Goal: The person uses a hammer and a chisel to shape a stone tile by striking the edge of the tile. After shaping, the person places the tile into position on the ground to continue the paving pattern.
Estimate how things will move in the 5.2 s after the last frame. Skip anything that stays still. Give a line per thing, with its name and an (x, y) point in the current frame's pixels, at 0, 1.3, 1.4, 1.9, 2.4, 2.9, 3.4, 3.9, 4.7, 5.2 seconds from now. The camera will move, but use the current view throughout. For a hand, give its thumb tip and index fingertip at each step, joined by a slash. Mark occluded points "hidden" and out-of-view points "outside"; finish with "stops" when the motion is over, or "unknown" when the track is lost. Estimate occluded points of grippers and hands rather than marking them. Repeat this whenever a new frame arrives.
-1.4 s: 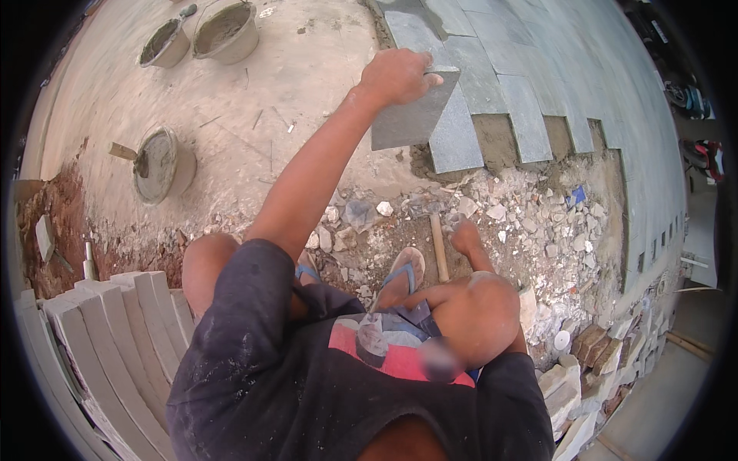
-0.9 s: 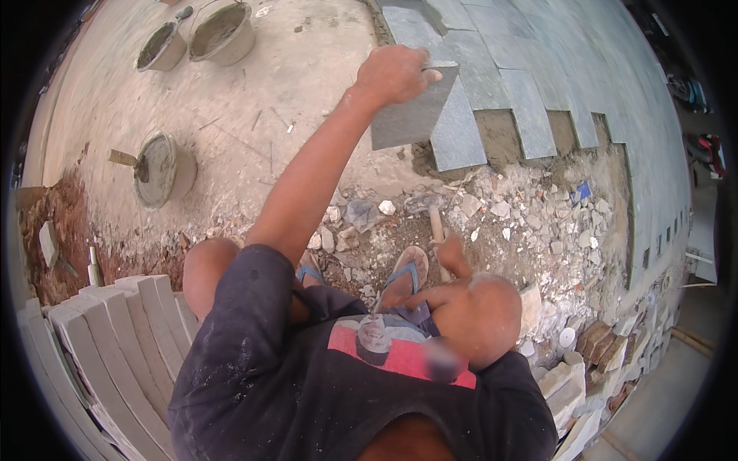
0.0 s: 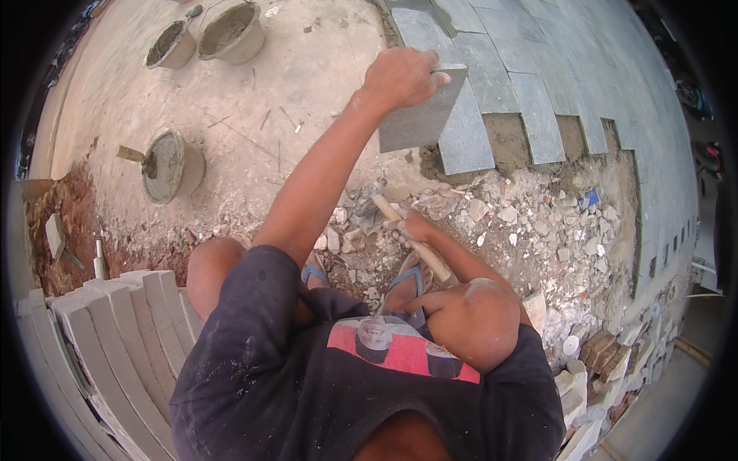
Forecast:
gray rectangular stone tile: (421, 112) (421, 113) (422, 113) (420, 110) (476, 135) (506, 223) (517, 261) (509, 258) stops
wooden-handled hammer: (405, 229) (412, 234) (415, 235) (454, 254) stops
left hand: (447, 79)/(424, 70) (450, 82)/(427, 71) (449, 83)/(426, 72) (447, 80)/(424, 69) (509, 110)/(483, 78) (504, 128)/(491, 117) (487, 106)/(475, 102) (466, 102)/(457, 100) (424, 40)/(412, 39) (313, 130)/(304, 135)
right hand: (387, 224)/(390, 224) (401, 236)/(407, 234) (405, 240)/(410, 238) (442, 272)/(450, 265) (507, 190)/(525, 174) (518, 241)/(518, 239) (512, 284)/(519, 285) (503, 284)/(514, 285) (476, 262)/(481, 259) (480, 290)/(480, 286)

